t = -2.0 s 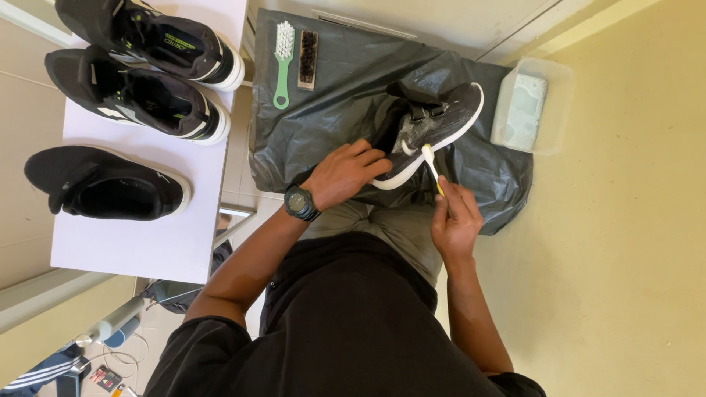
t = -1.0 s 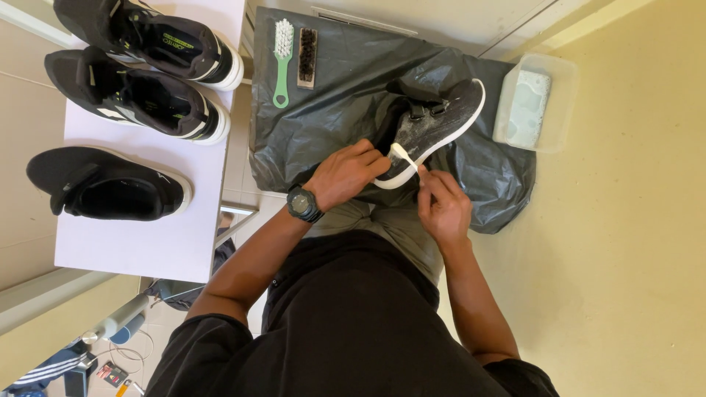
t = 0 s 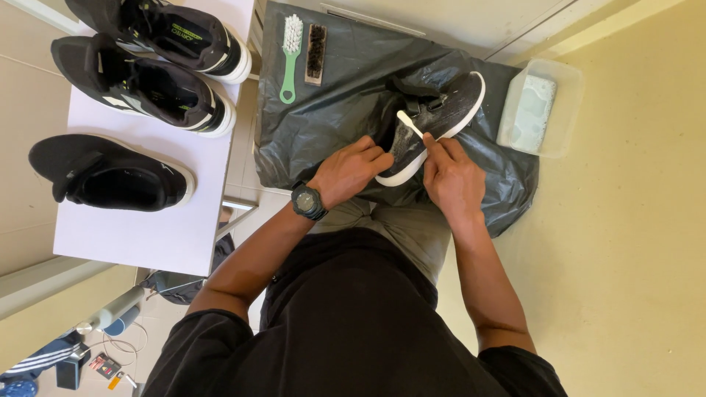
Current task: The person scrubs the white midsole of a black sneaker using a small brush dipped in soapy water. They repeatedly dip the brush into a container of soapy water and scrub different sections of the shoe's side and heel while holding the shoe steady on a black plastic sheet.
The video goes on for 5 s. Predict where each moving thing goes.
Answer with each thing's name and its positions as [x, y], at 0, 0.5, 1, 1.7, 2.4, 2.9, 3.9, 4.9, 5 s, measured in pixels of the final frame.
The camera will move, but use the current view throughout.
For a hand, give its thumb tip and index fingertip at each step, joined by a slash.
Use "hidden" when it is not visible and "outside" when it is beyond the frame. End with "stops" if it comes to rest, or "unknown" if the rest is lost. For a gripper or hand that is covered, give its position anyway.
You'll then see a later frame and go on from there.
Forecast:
white and yellow toothbrush: [427, 140] [429, 146] [431, 132] [426, 174] [443, 164] [474, 138] [426, 182] [438, 171] [432, 178]
left hand: [384, 159]/[384, 164] [384, 158]/[388, 163] [379, 151]/[376, 161] [373, 145]/[374, 162] [372, 148]/[373, 162] [374, 148]/[372, 155] [389, 182]/[380, 149] [387, 181]/[396, 150] [385, 183]/[392, 152]
right hand: [432, 151]/[425, 138] [434, 158]/[427, 148] [438, 143]/[430, 131] [428, 183]/[423, 172] [444, 171]/[441, 165] [477, 150]/[475, 139] [426, 186]/[422, 181] [438, 176]/[434, 170] [431, 182]/[427, 177]

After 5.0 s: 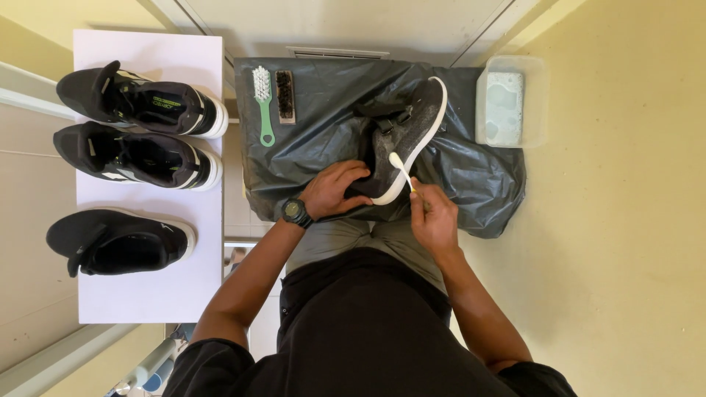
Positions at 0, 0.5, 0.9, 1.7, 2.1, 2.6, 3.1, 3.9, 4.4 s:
white and yellow toothbrush: [414, 189] [427, 155] [444, 125] [430, 148] [452, 113] [444, 143] [460, 95] [432, 171] [446, 146]
left hand: [370, 201]/[370, 171] [360, 189]/[373, 181] [372, 203]/[373, 178] [382, 199]/[377, 178] [387, 201]/[384, 184] stops
right hand: [414, 193]/[410, 189] [429, 160]/[425, 152] [448, 134]/[445, 127] [430, 153]/[428, 147] [454, 122]/[451, 114] [446, 150]/[444, 143] [466, 102]/[461, 95] [433, 175]/[431, 175] [448, 153]/[446, 151]

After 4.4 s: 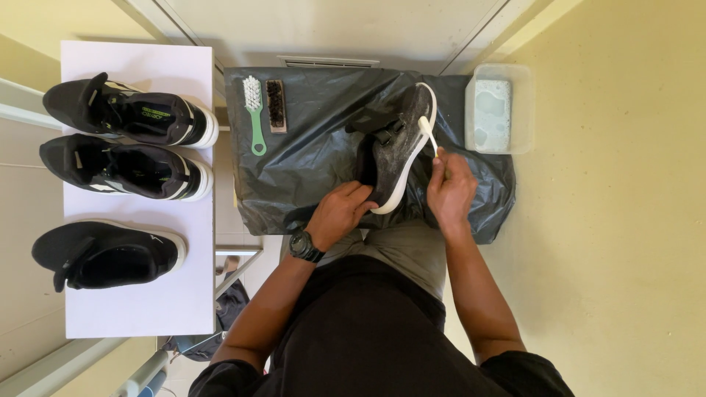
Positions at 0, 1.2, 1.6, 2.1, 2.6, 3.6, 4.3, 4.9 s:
white and yellow toothbrush: [437, 153] [406, 202] [407, 222] [413, 186] [397, 217] [395, 218] [398, 215] [391, 214]
left hand: [377, 204]/[373, 194] [378, 203]/[371, 192] [377, 203]/[369, 193] [380, 211]/[364, 197] [381, 211]/[362, 199] [361, 204]/[363, 187] [376, 200]/[372, 181] [375, 195]/[376, 176]
right hand: [438, 160]/[437, 159] [406, 206]/[404, 207] [408, 225]/[406, 225] [413, 191]/[411, 191] [395, 219]/[393, 219] [394, 219]/[393, 219] [398, 219]/[391, 214] [389, 216]/[388, 213]

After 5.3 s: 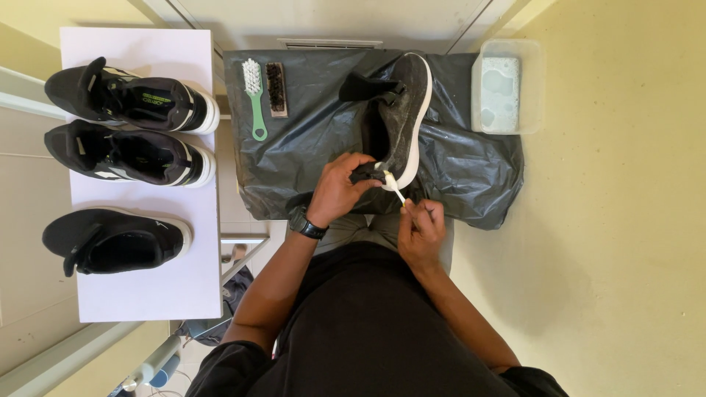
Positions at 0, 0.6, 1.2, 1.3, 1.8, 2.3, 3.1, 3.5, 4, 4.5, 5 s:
black strap sneaker with white sole: [398, 121] [390, 119] [387, 118] [387, 117] [387, 114] stops
white and yellow toothbrush: [405, 204] [407, 202] [396, 205] [396, 206] [402, 189] [395, 204] [389, 192] [400, 186] [402, 190] [379, 191] [393, 199]
right hand: [406, 207]/[406, 201] [408, 202]/[406, 200] [398, 208]/[395, 203] [397, 211]/[395, 205] [403, 192]/[405, 190] [395, 207]/[397, 202] [390, 196]/[390, 190] [401, 193]/[392, 183] [407, 196]/[404, 187] [385, 193]/[381, 189] [397, 200]/[393, 199]

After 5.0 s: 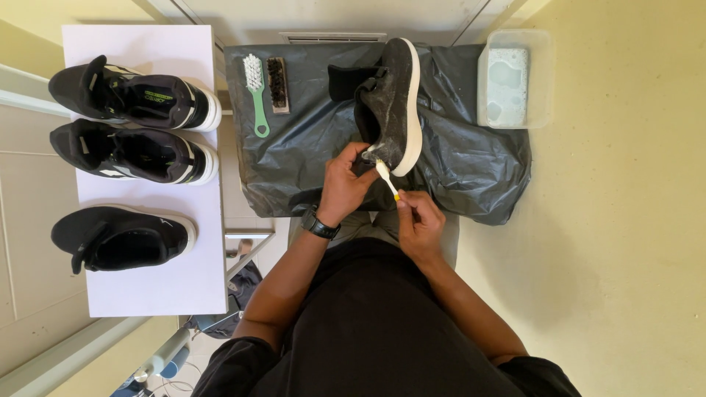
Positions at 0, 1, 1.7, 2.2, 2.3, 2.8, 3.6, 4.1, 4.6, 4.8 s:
black strap sneaker with white sole: [389, 107] [392, 107] [391, 109] [391, 108] [392, 110] [387, 112] [375, 108] stops
white and yellow toothbrush: [397, 197] [404, 204] [403, 190] [397, 215] [397, 214] [413, 181] [390, 197] [409, 136] [405, 133] [395, 165]
left hand: [383, 167]/[374, 153] [388, 169]/[377, 155] [386, 178]/[376, 167] [385, 176]/[375, 166] [386, 178]/[376, 166] [377, 182]/[368, 172] [377, 181]/[343, 134] [371, 178]/[342, 136] stops
right hand: [401, 197]/[398, 197] [407, 209]/[405, 201] [403, 188]/[391, 181] [396, 218]/[386, 212] [396, 215]/[386, 210] [415, 180]/[402, 173] [393, 203]/[389, 185] [413, 149]/[406, 128] [412, 147]/[400, 125] [401, 181]/[389, 160]

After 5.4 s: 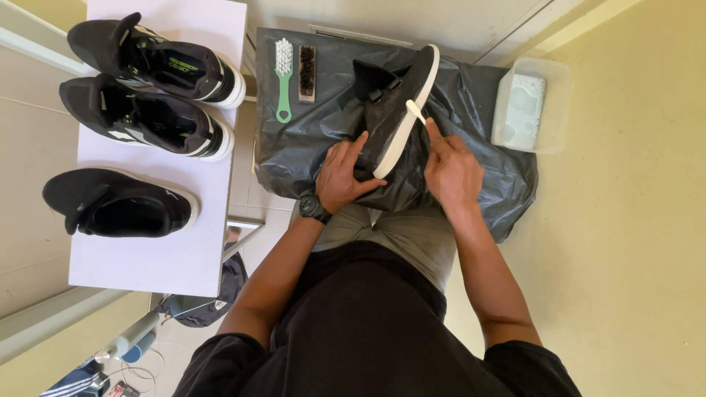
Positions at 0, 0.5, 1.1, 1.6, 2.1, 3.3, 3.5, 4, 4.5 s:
black strap sneaker with white sole: [397, 110] [397, 111] [398, 111] [400, 109] [400, 111] [407, 98] [408, 98] [409, 103] [402, 98]
white and yellow toothbrush: [430, 130] [405, 178] [432, 143] [457, 75] [456, 76] [452, 53] [456, 66] [448, 110] [453, 53]
left hand: [384, 179]/[365, 133] [383, 180]/[365, 133] [384, 180]/[366, 134] [384, 178]/[368, 134] [384, 178]/[370, 134] [404, 142]/[415, 130] [401, 162]/[416, 129] [404, 163]/[417, 130] [397, 177]/[413, 128]
right hand: [438, 149]/[427, 123] [415, 197]/[400, 171] [439, 164]/[429, 135] [464, 91]/[455, 66] [463, 93]/[453, 69] [461, 69]/[446, 59] [465, 83]/[456, 56] [452, 130]/[446, 103] [464, 72]/[446, 57]

